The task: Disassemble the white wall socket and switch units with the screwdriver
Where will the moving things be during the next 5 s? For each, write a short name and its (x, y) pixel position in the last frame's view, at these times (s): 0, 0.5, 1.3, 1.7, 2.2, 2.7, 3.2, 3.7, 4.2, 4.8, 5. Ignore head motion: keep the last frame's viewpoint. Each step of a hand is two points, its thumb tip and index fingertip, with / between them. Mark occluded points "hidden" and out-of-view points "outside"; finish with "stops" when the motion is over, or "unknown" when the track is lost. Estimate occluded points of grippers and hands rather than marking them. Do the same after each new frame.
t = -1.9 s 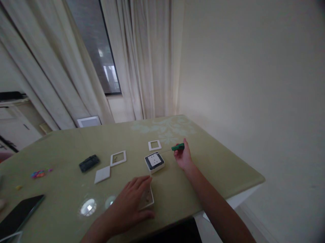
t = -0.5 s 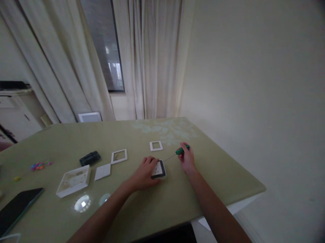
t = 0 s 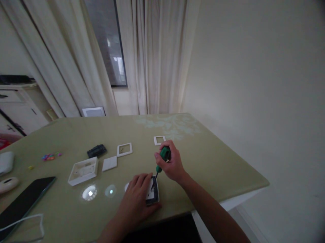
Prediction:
green-handled screwdriver: (160, 165) (162, 164) (158, 165) (156, 171) (158, 167) (158, 171) (153, 175) (156, 167) (158, 169) (152, 174) (159, 169)
right hand: (154, 155)/(160, 151) (156, 153)/(161, 150) (144, 158)/(158, 154) (149, 163)/(155, 161) (151, 159)/(160, 156) (152, 162)/(157, 159) (151, 180)/(145, 171) (150, 166)/(158, 161) (152, 161)/(155, 155) (145, 181)/(150, 169) (151, 161)/(159, 158)

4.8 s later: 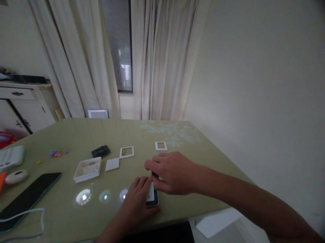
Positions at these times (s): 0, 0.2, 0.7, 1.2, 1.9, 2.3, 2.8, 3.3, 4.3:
green-handled screwdriver: (154, 176) (160, 172) (156, 168) (155, 165) (159, 166) (159, 166) (158, 165) (164, 164) (148, 171)
left hand: (152, 207)/(155, 184) (153, 208)/(155, 180) (153, 207)/(155, 184) (157, 183)/(159, 189) (160, 184)/(159, 182) (161, 183)/(159, 183) (159, 181)/(160, 184) (145, 208)/(149, 180) (153, 207)/(158, 181)
right hand: (148, 181)/(152, 171) (154, 163)/(161, 162) (151, 177)/(153, 172) (148, 177)/(145, 169) (149, 172)/(154, 163) (149, 170)/(153, 162) (151, 171)/(151, 158) (157, 159)/(157, 155) (145, 172)/(142, 170)

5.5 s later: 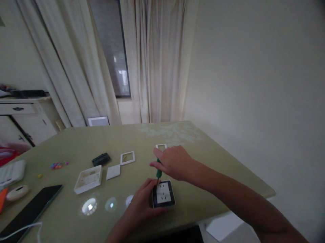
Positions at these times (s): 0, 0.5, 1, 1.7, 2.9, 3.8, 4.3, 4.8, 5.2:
green-handled screwdriver: (159, 172) (154, 173) (155, 175) (155, 172) (153, 170) (153, 167) (157, 167) (169, 157) (176, 156)
left hand: (161, 210)/(162, 183) (162, 208)/(163, 182) (162, 208)/(164, 185) (162, 209)/(163, 184) (156, 185)/(154, 185) (158, 181)/(155, 179) (157, 204)/(159, 184) (158, 193)/(159, 191) (161, 208)/(167, 182)
right hand: (152, 163)/(158, 158) (151, 177)/(146, 168) (150, 183)/(146, 170) (149, 178)/(149, 167) (144, 179)/(143, 165) (143, 173)/(141, 158) (147, 163)/(145, 153) (165, 145)/(165, 140) (177, 144)/(177, 145)

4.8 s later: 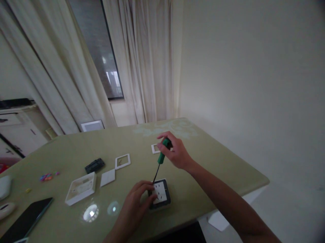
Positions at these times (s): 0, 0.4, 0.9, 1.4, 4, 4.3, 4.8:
green-handled screwdriver: (161, 157) (172, 154) (166, 158) (161, 163) stops
black and white socket module: (159, 193) (160, 192) (154, 182) (147, 161) (157, 140) (178, 144) (183, 140)
left hand: (155, 194)/(156, 192) (159, 209)/(163, 182) (157, 195)/(157, 172) (147, 157)/(148, 153) (135, 155)/(138, 155) (157, 144)/(157, 145) (162, 144)/(162, 143)
right hand: (157, 145)/(158, 140) (173, 142)/(173, 143) (167, 150)/(167, 150) (151, 173)/(149, 149) (153, 143)/(155, 138) (175, 143)/(175, 141) (178, 143)/(179, 141)

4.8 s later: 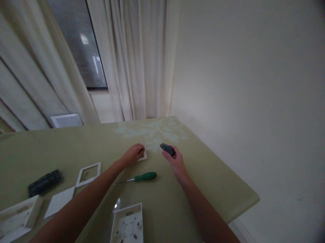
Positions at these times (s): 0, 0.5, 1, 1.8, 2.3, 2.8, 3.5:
white plastic back box: (127, 226) (127, 226) (127, 226) (127, 226) (125, 219) (112, 184) (113, 184)
black and white socket module: (168, 150) (165, 152) (156, 157) (105, 180) (87, 203) (90, 192) (79, 201)
white square cover frame: (141, 155) (135, 159) (113, 166) (105, 169) stops
left hand: (146, 149)/(146, 147) (137, 154)/(137, 152) (117, 158)/(119, 156) (107, 179)/(108, 166) (87, 205)/(90, 189) (88, 201)/(96, 183) (120, 188)/(118, 196)
right hand: (163, 151)/(165, 147) (160, 152)/(162, 148) (151, 156)/(154, 153) (108, 206)/(110, 169) outside/(111, 218) (109, 201)/(101, 184) (150, 154)/(152, 152)

